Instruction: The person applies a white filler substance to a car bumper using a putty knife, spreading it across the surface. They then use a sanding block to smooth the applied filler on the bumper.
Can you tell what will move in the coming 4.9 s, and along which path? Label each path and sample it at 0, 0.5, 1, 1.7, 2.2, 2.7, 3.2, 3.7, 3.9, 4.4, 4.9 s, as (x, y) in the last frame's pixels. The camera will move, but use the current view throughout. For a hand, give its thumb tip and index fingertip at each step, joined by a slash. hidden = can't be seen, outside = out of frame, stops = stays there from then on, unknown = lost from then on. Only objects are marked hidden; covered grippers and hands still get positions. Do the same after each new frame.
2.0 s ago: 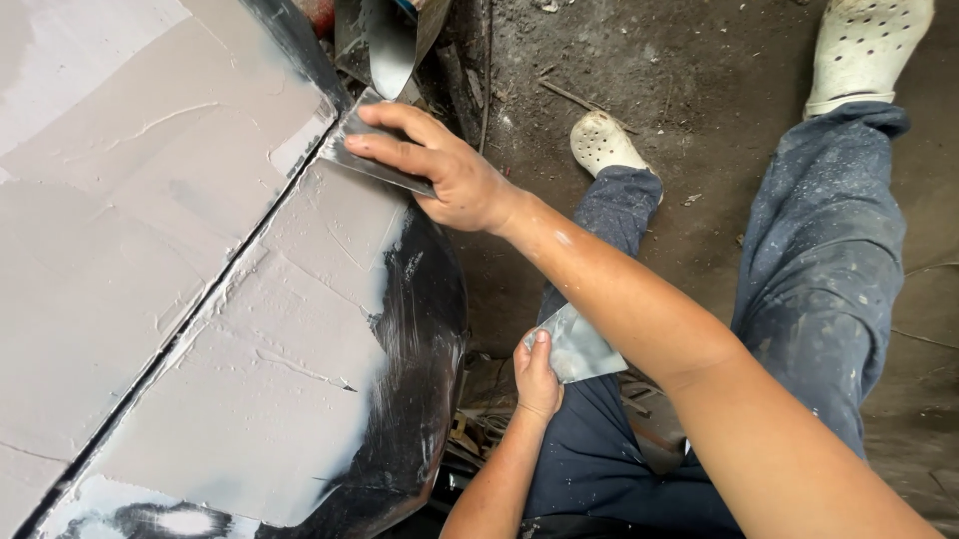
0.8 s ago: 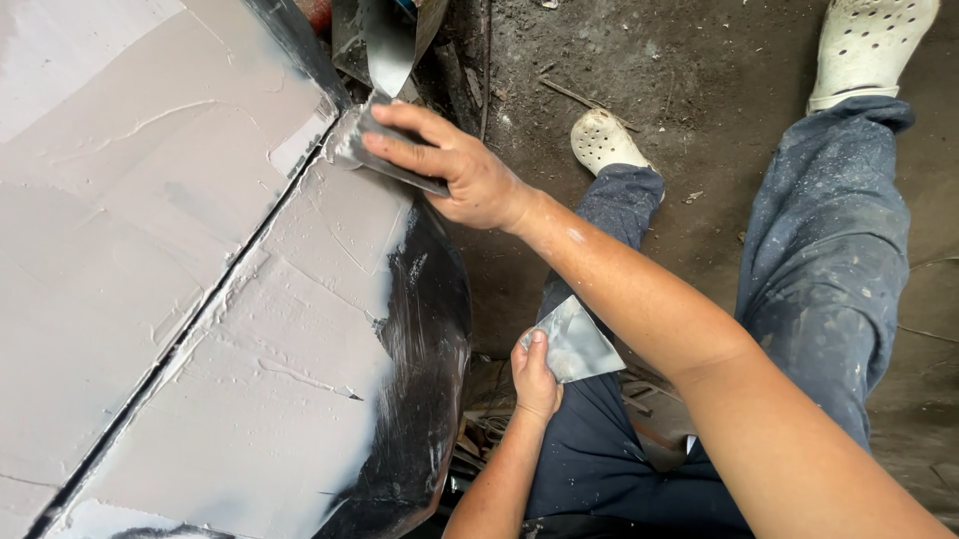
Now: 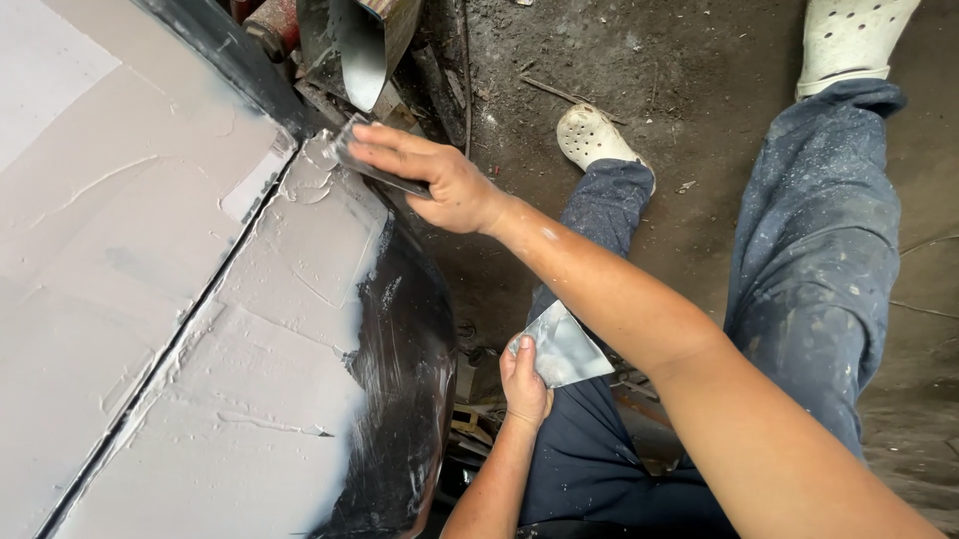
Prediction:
wide dark metal filler spreader: (375, 156) (349, 163) (350, 168) (367, 150) (540, 210) (587, 243) (394, 146) (404, 169) (373, 154) (373, 148) (351, 205)
small light metal filler spreader: (562, 347) (565, 353) (564, 348) (570, 357) (541, 295) (539, 274) (590, 376) (593, 373) stops
left hand: (525, 337)/(540, 330) (526, 341)/(542, 335) (526, 338)/(543, 331) (532, 341)/(548, 336) (502, 293)/(510, 270) (524, 280)/(517, 256) (548, 363)/(558, 357) (556, 364)/(569, 353) stops
right hand: (415, 196)/(353, 153) (401, 195)/(327, 158) (398, 197)/(328, 177) (394, 172)/(337, 130) (580, 236)/(521, 170) (627, 277)/(559, 263) (434, 171)/(383, 132) (438, 197)/(378, 155) (414, 184)/(343, 129) (428, 179)/(353, 134) (386, 229)/(328, 214)

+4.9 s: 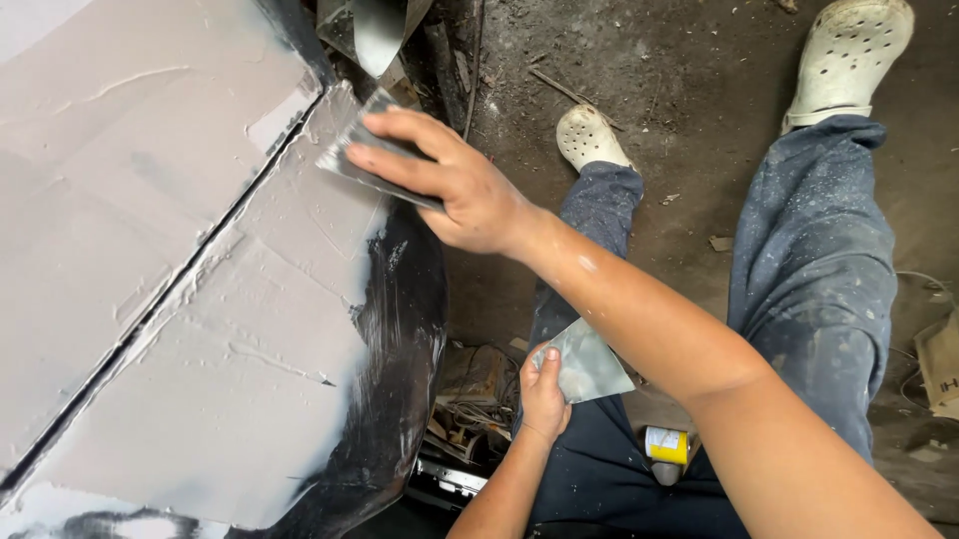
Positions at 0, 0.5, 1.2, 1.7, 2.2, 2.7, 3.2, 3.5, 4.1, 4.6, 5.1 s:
wide dark metal filler spreader: (378, 153) (388, 193) (344, 165) (440, 274) (343, 218) (386, 263) (338, 282) (418, 349) (333, 351) (256, 361) (288, 413)
right hand: (407, 187)/(357, 156) (393, 228)/(357, 205) (371, 204)/(313, 174) (477, 304)/(412, 298) (364, 249)/(313, 228) (420, 293)/(354, 285) (358, 310)/(300, 293) (468, 370)/(380, 366) (357, 375)/(292, 369) (331, 375)/(204, 391) (318, 428)/(235, 442)

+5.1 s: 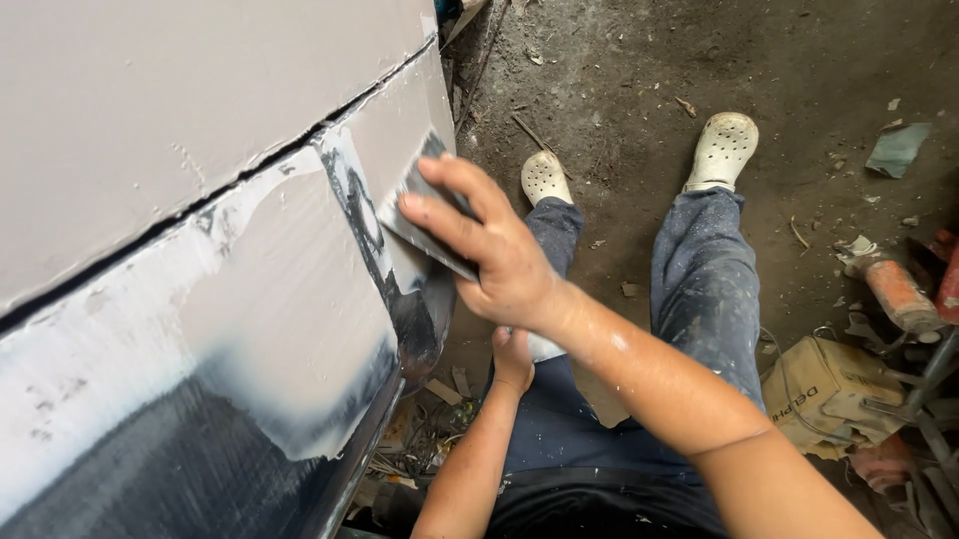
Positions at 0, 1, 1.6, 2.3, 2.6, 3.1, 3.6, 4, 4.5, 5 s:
wide dark metal filler spreader: (427, 207) (675, 319) (774, 363) (693, 331) (622, 284) (422, 203) (432, 172) (430, 151) (418, 135) (534, 208)
small light metal filler spreader: (541, 344) (615, 366) (672, 312) (634, 337) (518, 400) (527, 377) (534, 369) (542, 375) (551, 371) (538, 361)
left hand: (522, 314)/(530, 308) (589, 366)/(586, 328) (647, 311)/(653, 279) (625, 359)/(615, 321) (502, 444)/(477, 403) (510, 405)/(500, 376) (513, 392)/(505, 364) (521, 396)/(513, 367) (533, 392)/(526, 365) (502, 380)/(499, 346)
right hand: (424, 244)/(400, 204) (722, 354)/(659, 316) (807, 399)/(754, 366) (747, 385)/(666, 351) (647, 349)/(605, 301) (463, 261)/(415, 289) (477, 233)/(420, 259) (482, 216)/(417, 229) (478, 196)/(413, 219) (569, 300)/(516, 256)

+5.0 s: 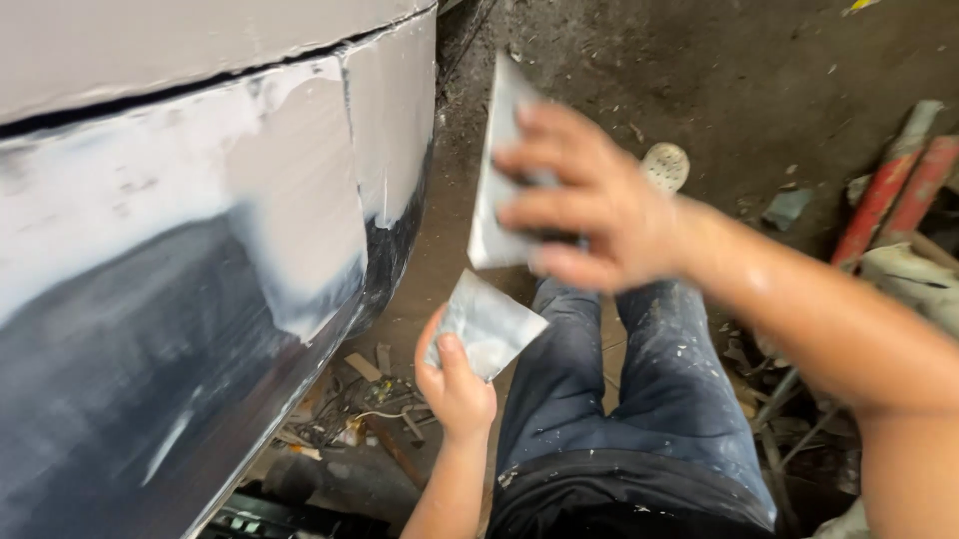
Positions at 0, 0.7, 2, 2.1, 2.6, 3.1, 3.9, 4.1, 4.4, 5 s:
wide dark metal filler spreader: (521, 172) (534, 344) (718, 242) (811, 215) outside (772, 447) hidden hidden hidden hidden
small light metal filler spreader: (487, 323) (487, 335) (641, 227) (649, 189) (697, 364) hidden hidden hidden hidden hidden
left hand: (453, 336)/(452, 307) (475, 380)/(473, 345) (612, 292)/(600, 226) (608, 219)/(589, 157) (565, 417)/(546, 282) unknown
right hand: (534, 261)/(500, 210) (539, 413)/(504, 372) (724, 350)/(691, 291) (795, 356)/(779, 288) outside (845, 536)/(683, 428) unknown

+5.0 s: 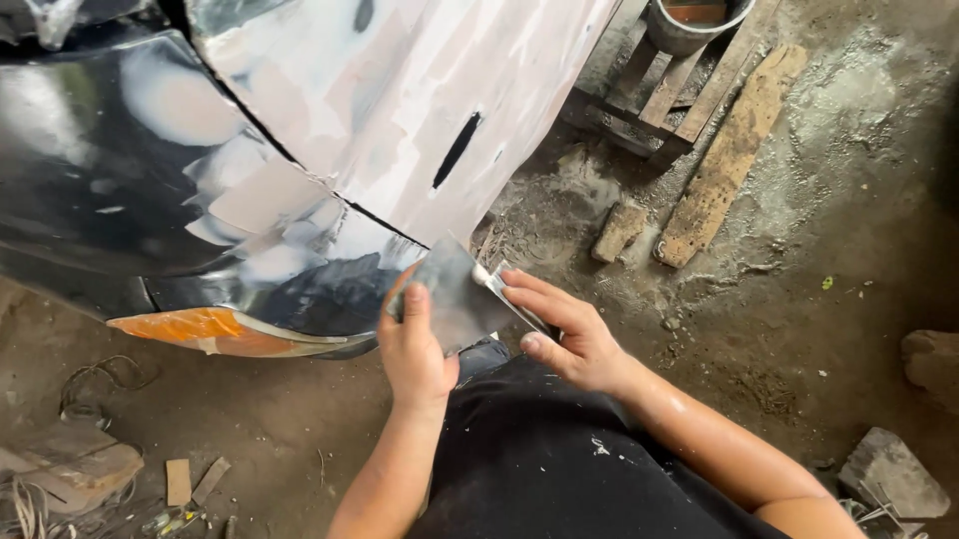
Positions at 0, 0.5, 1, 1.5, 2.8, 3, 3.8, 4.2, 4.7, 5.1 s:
wide dark metal filler spreader: (517, 299) (574, 304) (552, 289) (461, 119) (480, 121) (461, 113) (468, 150) (496, 265) (526, 275) (585, 269)
small light metal filler spreader: (453, 293) (539, 289) (511, 272) (388, 308) (391, 304) (389, 307) (380, 311) (430, 275) (495, 249) (501, 225)
left hand: (413, 288)/(424, 266) (529, 303)/(529, 279) (498, 293)/(487, 267) (365, 342)/(340, 312) (364, 328)/(349, 302) (363, 330)/(350, 305) (356, 334)/(345, 307) (402, 280)/(402, 256) (485, 261)/(480, 241) (483, 231)/(468, 211)
right hand: (524, 343)/(508, 291) (584, 347)/(557, 316) (573, 335)/(542, 301) (465, 177)/(436, 163) (480, 172)/(451, 139) (469, 160)/(434, 136) (464, 194)/(434, 176) (524, 302)/(485, 261) (536, 321)/(502, 280) (585, 293)/(576, 250)

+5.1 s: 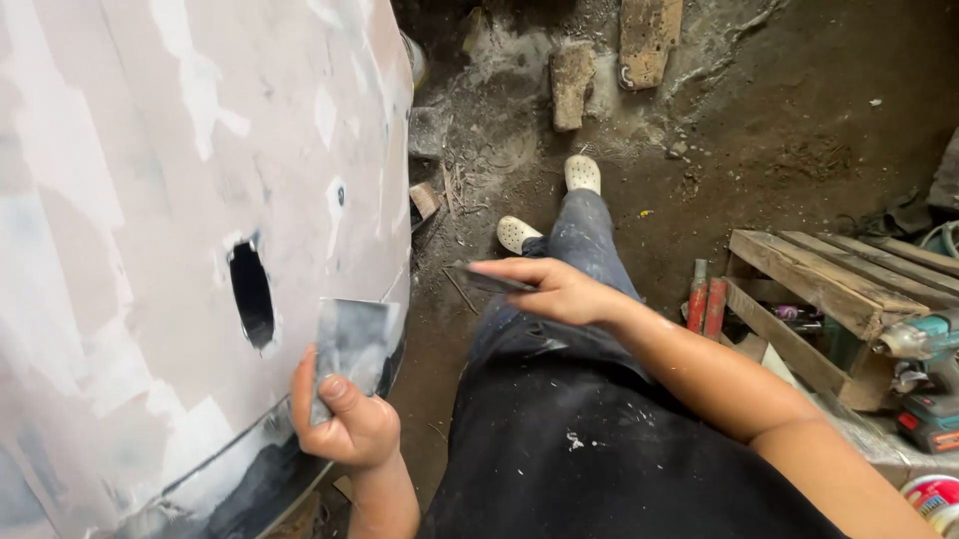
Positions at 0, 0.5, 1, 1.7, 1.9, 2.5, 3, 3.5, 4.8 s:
wide dark metal filler spreader: (498, 280) (545, 171) (525, 128) (372, 72) (346, 27) (385, 101) (466, 189) (478, 278) (542, 171)
small light metal filler spreader: (355, 346) (403, 265) (413, 243) (424, 283) (420, 285) (396, 262) (419, 248) (402, 242) (510, 281)
left hand: (329, 385)/(311, 355) (388, 284)/(371, 261) (403, 258)/(384, 245) (417, 294)/(407, 283) (412, 295)/(403, 284) (371, 269)/(367, 257) (393, 255)/(383, 244) (387, 251)/(366, 242) (493, 268)/(497, 273)
right hand: (512, 305)/(475, 268) (558, 175)/(531, 160) (539, 132)/(515, 115) (379, 64)/(356, 48) (339, 18)/(318, 1) (414, 135)/(359, 85) (494, 220)/(452, 178) (515, 294)/(464, 278) (553, 166)/(541, 163)

